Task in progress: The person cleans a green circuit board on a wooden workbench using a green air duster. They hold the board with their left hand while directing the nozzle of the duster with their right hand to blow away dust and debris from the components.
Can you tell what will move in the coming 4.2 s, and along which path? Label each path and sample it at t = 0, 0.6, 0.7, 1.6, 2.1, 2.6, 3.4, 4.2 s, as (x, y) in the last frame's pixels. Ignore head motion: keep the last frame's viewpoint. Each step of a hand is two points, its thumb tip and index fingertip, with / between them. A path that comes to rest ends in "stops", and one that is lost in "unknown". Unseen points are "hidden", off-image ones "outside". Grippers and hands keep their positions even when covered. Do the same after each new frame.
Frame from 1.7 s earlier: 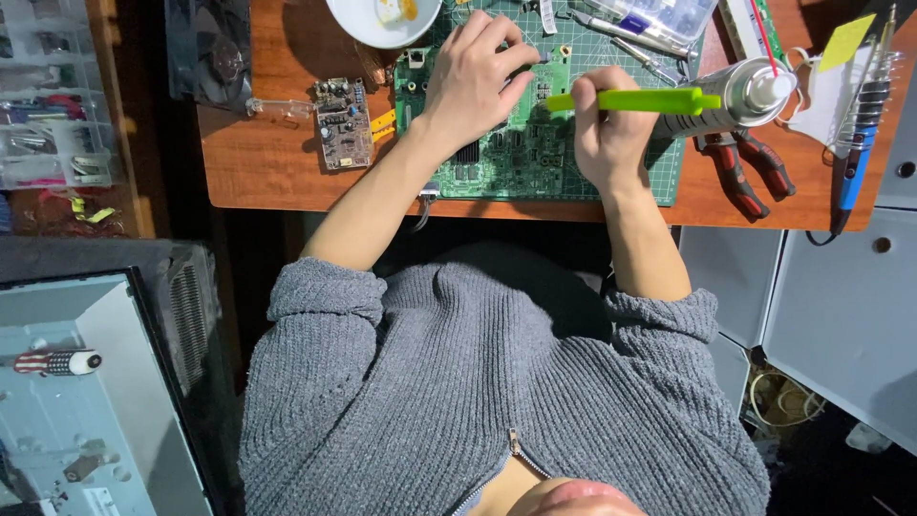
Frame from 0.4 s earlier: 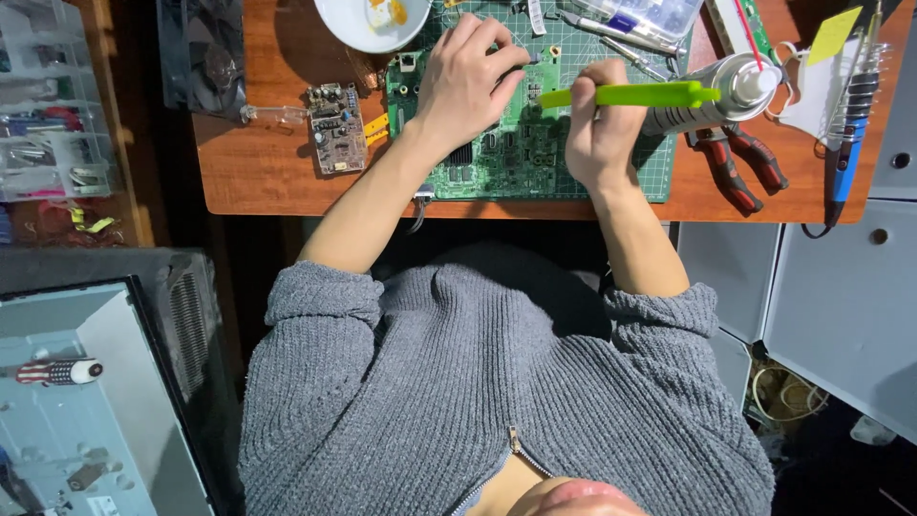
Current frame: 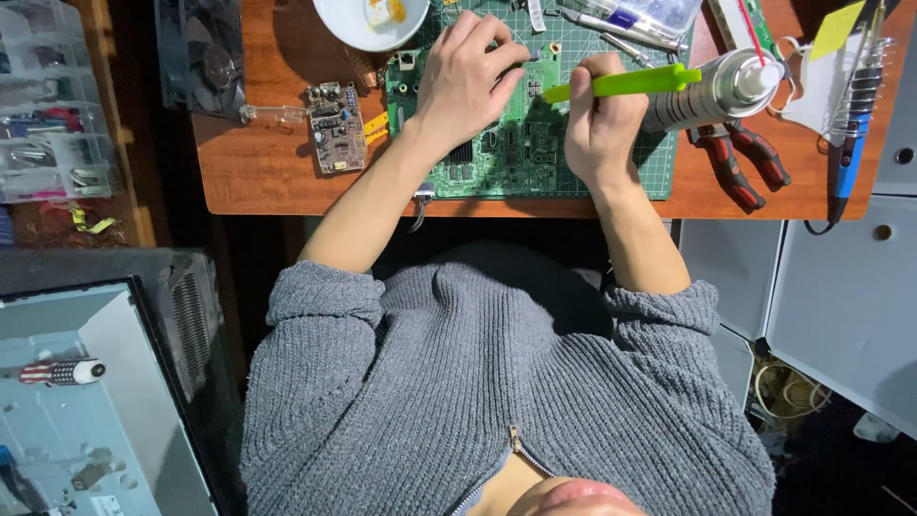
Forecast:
lime green long-handled cleaning tool: (623, 83) (610, 96) (611, 100) (620, 94) (627, 87) (618, 86) stops

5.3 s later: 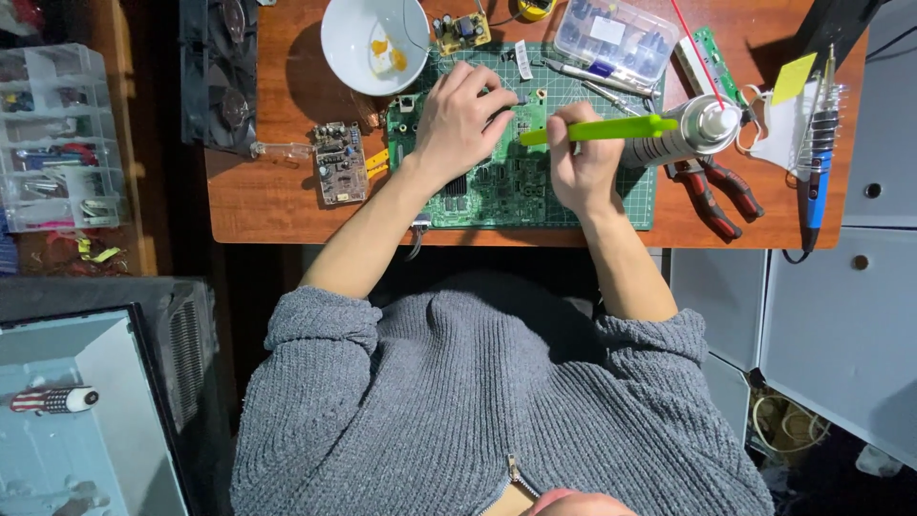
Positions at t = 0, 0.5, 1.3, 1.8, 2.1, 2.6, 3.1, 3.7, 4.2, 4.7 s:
lime green long-handled cleaning tool: (599, 130) (606, 126) (611, 126) (610, 126) (615, 124) (618, 124) (607, 123) (602, 127) (607, 127) (619, 128)
left hand: (513, 108)/(511, 99) (513, 108)/(512, 99) (513, 108)/(512, 100) (514, 108)/(512, 100) (511, 109)/(512, 101) (514, 140)/(513, 102) (517, 163)/(513, 109) (517, 161)/(504, 121) stops
right hand: (554, 117)/(553, 128) (561, 113)/(559, 126) (564, 112)/(562, 128) (569, 108)/(566, 124) (568, 108)/(564, 123) (572, 111)/(567, 122) (565, 116)/(564, 127) (565, 118)/(562, 132) (564, 121)/(560, 134) (572, 119)/(568, 132)

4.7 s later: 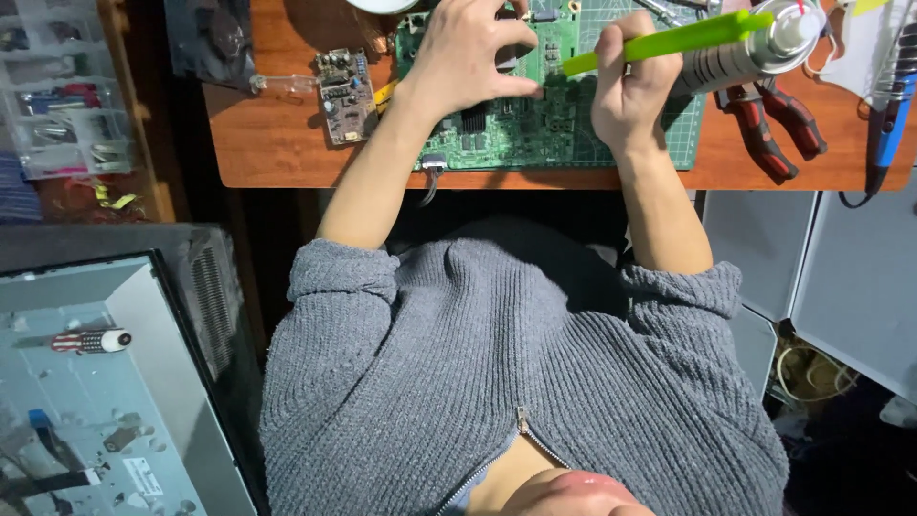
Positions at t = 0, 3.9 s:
lime green long-handled cleaning tool: (666, 42) (600, 55)
left hand: (540, 86)/(528, 45) (549, 47)/(529, 50)
right hand: (610, 32)/(603, 51) (538, 45)/(552, 49)

